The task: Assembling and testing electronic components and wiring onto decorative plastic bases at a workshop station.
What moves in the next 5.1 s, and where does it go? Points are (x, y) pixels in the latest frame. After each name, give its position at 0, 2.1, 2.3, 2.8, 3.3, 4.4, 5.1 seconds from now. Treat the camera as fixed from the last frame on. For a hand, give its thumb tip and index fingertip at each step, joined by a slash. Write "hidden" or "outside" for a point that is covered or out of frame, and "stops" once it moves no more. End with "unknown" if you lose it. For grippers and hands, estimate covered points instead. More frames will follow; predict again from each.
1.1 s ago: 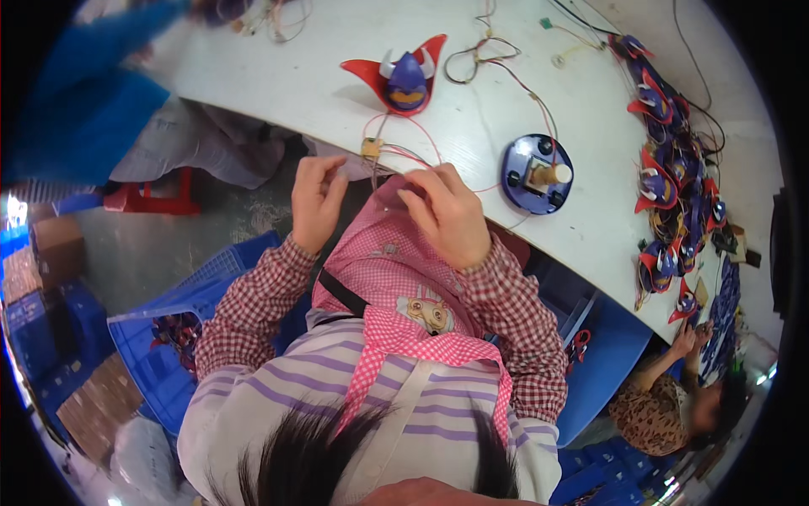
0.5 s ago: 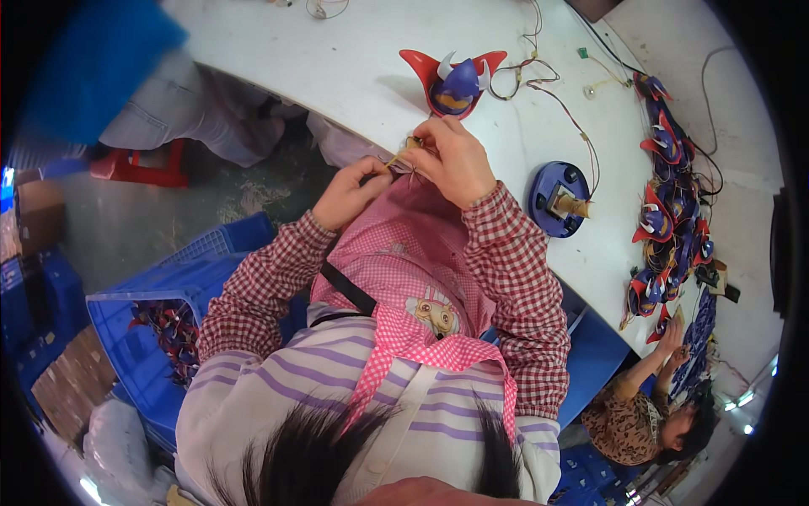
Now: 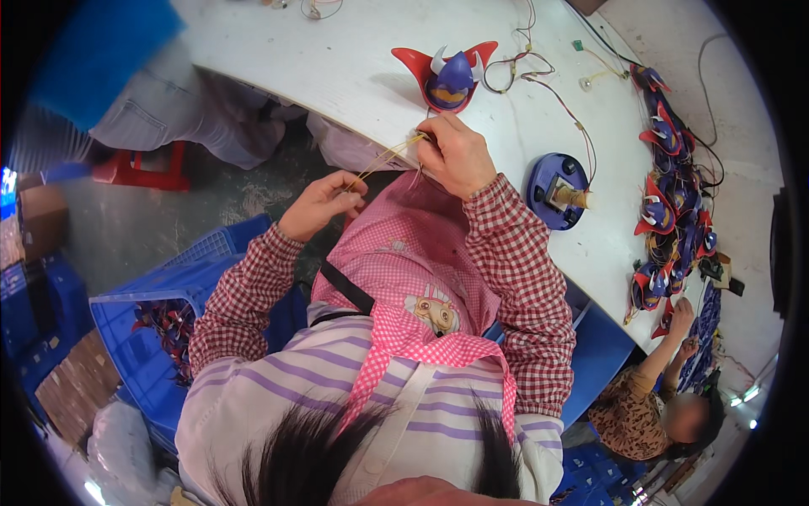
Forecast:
wire harness with small circuit boards: (394, 154) (401, 164) (402, 162) (397, 168) (399, 163) (404, 160) (411, 160)
left hand: (356, 196)/(363, 193) (397, 219)/(394, 210) (396, 220)/(392, 212) (407, 228)/(400, 223) (404, 224)/(399, 214) (400, 215)/(399, 207) (406, 217)/(406, 209)
right hand: (421, 143)/(421, 129) (406, 221)/(404, 216) (408, 225)/(408, 214) (415, 132)/(422, 120) (415, 124)/(421, 119) (436, 219)/(440, 205) (420, 235)/(423, 224)

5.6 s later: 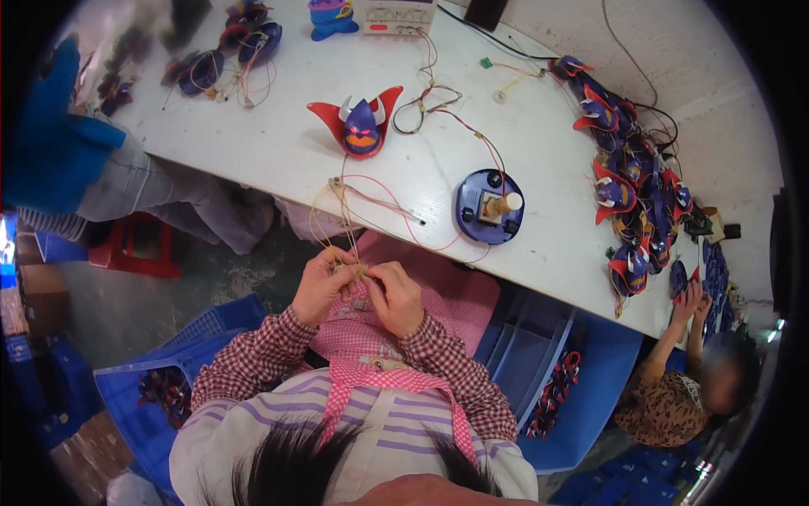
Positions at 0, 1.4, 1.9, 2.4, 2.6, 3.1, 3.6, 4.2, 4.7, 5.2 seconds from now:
purple horned toy head with red collar: (360, 128) (360, 128) (360, 128) (360, 128) (360, 128) (367, 129) (395, 126) (485, 162) (277, 73) (288, 73)
round purple plastic base: (489, 206) (489, 206) (489, 206) (491, 196) (496, 190) (496, 190) (496, 190) (479, 197) (284, 93) (299, 92)
wired test plug with wooden handle: (498, 206) (498, 206) (498, 206) (513, 211) (555, 171) (543, 169) stops
wire harness with small circuit boards: (344, 218) (336, 214) (341, 197) (341, 197) (341, 197) (341, 197) (437, 194) (456, 225) (285, 128) (308, 128)
left hand: (355, 272)/(354, 263) (343, 269)/(338, 248) (443, 248)/(442, 178) (485, 236)/(481, 162) (472, 247)/(468, 178) (381, 153)/(338, 127) (382, 143)/(392, 123) (471, 195)/(461, 153) (283, 82)/(273, 73) (297, 82)/(293, 75)
right hand: (370, 282)/(369, 270) (390, 278)/(390, 270) (493, 215)/(508, 196) (503, 200)/(511, 196) (552, 161)/(556, 164) (363, 218)/(365, 189) (458, 183)/(460, 176) (505, 168)/(509, 160) (398, 165)/(400, 156) (310, 183)/(308, 169)

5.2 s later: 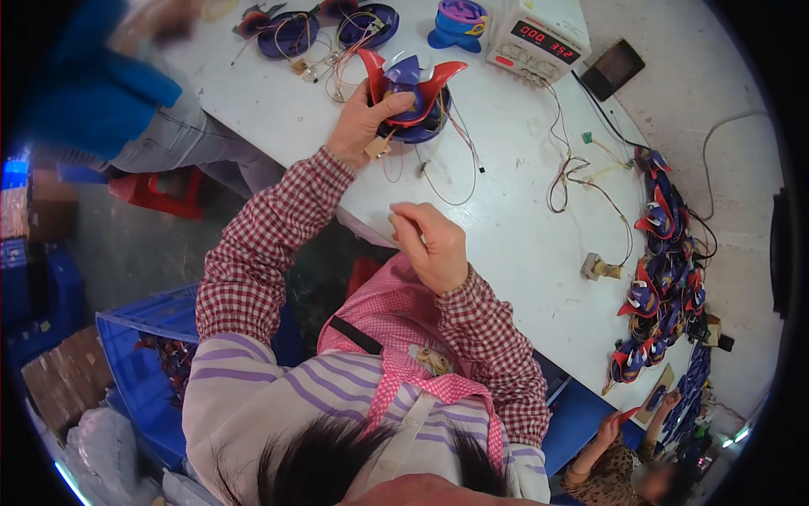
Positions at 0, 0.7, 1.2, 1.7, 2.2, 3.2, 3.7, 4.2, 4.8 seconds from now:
purple horned toy head with red collar: (404, 86) (406, 88) (287, 45) (338, 30) stops
round purple plastic base: (417, 120) (397, 117) (291, 60) hidden hidden hidden hidden (363, 62) (363, 62)
purple horned toy head with red collar: (651, 162) (651, 162) (651, 162) (651, 162) (643, 160) (685, 102) (636, 128) (518, 191) (475, 149)
round purple plastic base: hidden hidden hidden hidden (662, 189) (712, 167) (764, 265) (562, 301) (543, 266)
wire harness with small circuit boards: hidden hidden hidden hidden hidden (689, 157) (753, 230) (488, 338) (449, 242)
left hand: (413, 102)/(403, 83) (411, 109)/(385, 81) (298, 57)/(301, 30) (458, 92)/(458, 68) (631, 164)/(656, 145) (692, 133)/(678, 102) unknown
right hand: (400, 221)/(402, 206) (421, 214)/(426, 201) (445, 249)/(450, 241) (592, 322)/(599, 314) (672, 198)/(671, 195) (727, 183)/(729, 182) (772, 286)/(769, 272) (600, 298)/(599, 281) (553, 238)/(549, 228)

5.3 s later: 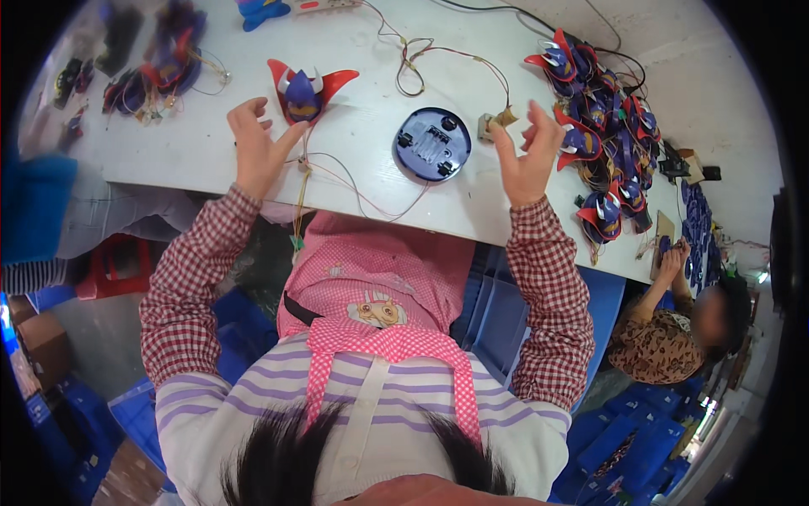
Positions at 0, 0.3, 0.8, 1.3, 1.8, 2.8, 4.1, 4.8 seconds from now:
wired test plug with wooden handle: (496, 124) (500, 120) (449, 141) (435, 149) (442, 152) (453, 145) (446, 146) (446, 146)
wire harness with small circuit boards: (305, 175) (305, 175) (305, 175) (305, 175) (301, 173) (306, 171) (330, 184) (328, 193)
left hand: (314, 127)/(277, 100) (405, 125)/(389, 109) (403, 136)/(400, 124) (403, 137)/(401, 117) (302, 166)/(305, 147) (402, 141)/(401, 123) (302, 179)/(308, 153) (329, 243)/(337, 241)
right hand: (486, 121)/(503, 103) (494, 114)/(506, 108) (443, 147)/(453, 130) (430, 155)/(435, 144) (435, 155)/(440, 144) (444, 147)/(452, 134) (326, 260)/(320, 255) (349, 271)/(339, 265)

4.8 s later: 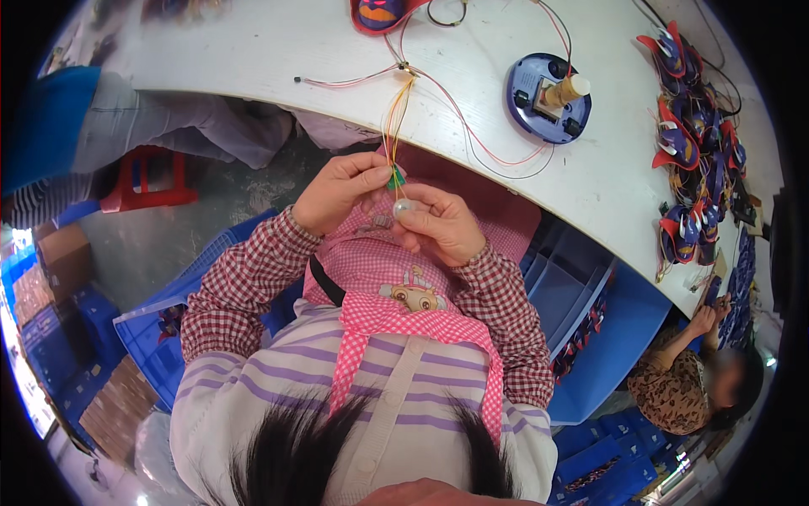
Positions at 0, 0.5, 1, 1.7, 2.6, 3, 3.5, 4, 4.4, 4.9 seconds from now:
wired test plug with wooden handle: (559, 94) (559, 94) (559, 94) (559, 94) (559, 94) (559, 94) (559, 94) (613, 87) (597, 85) (612, 91)
purple horned toy head with red collar: (380, 11) (380, 11) (380, 11) (380, 11) (380, 11) (380, 11) (380, 11) (380, 11) (379, 6) (427, 4)
wire harness with small circuit boards: (397, 116) (390, 111) (379, 107) (385, 101) (384, 107) (387, 106) (374, 76) (374, 76) (374, 76) (466, 84)
left hand: (386, 177)/(395, 176) (370, 181)/(384, 177) (372, 180)/(378, 168) (380, 178)/(382, 168) (385, 177)/(384, 168) (384, 176)/(385, 163) (527, 140)/(531, 52) (539, 137)/(541, 61) (383, 34)/outside (442, 34)/(441, 6)
right hand: (404, 216)/(393, 206) (410, 196)/(407, 185) (392, 193)/(392, 181) (394, 189)/(396, 181) (396, 188)/(400, 181) (396, 185)/(398, 176) (540, 140)/(572, 99) (598, 83)/(606, 76) (554, 72)/(577, 49) (482, 87)/(482, 86)

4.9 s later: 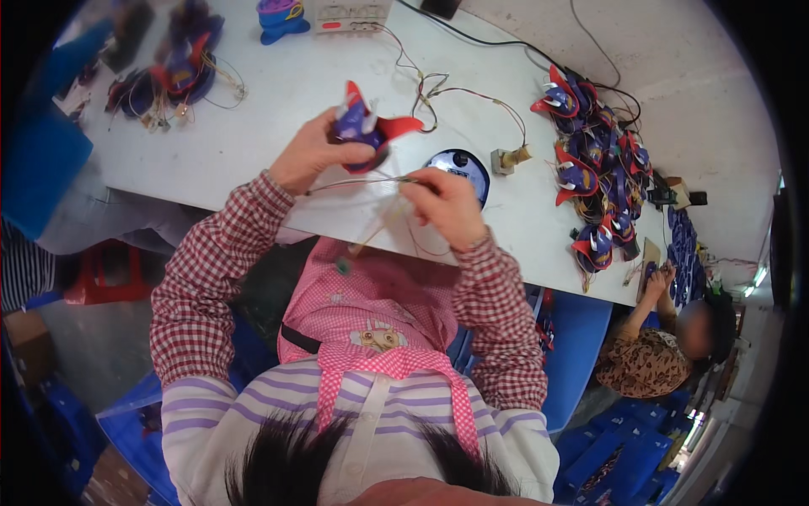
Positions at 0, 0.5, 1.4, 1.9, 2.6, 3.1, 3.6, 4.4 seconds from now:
purple horned toy head with red collar: (360, 132) (468, 185) (127, 114) (159, 88) (159, 88) (159, 88) hidden hidden
round purple plastic base: (456, 178) (458, 189) (131, 142) hidden hidden hidden hidden hidden
purple horned toy head with red collar: (560, 97) (560, 97) (560, 97) (560, 97) (554, 103) (534, 79) (545, 9) (460, 68)
round purple plastic base: hidden hidden hidden hidden (562, 94) (539, 103) (631, 67) (551, 203)
wire harness with small circuit boards: (394, 196) (460, 244) hidden hidden hidden hidden hidden hidden
left hand: (373, 155)/(368, 123) (454, 203)/(449, 156) (135, 130)/(136, 123) (160, 128)/(148, 115) (535, 117)/(562, 91) (515, 89)/(539, 69) (521, 18)/outside (387, 55)/(533, 28)
right hand: (405, 190)/(405, 187) (469, 171)/(479, 169) (370, 201)/(371, 195) (531, 206)/(527, 200) (562, 117)/(570, 115) (555, 118)/(562, 111) (640, 95)/(639, 91) (572, 246)/(573, 228)

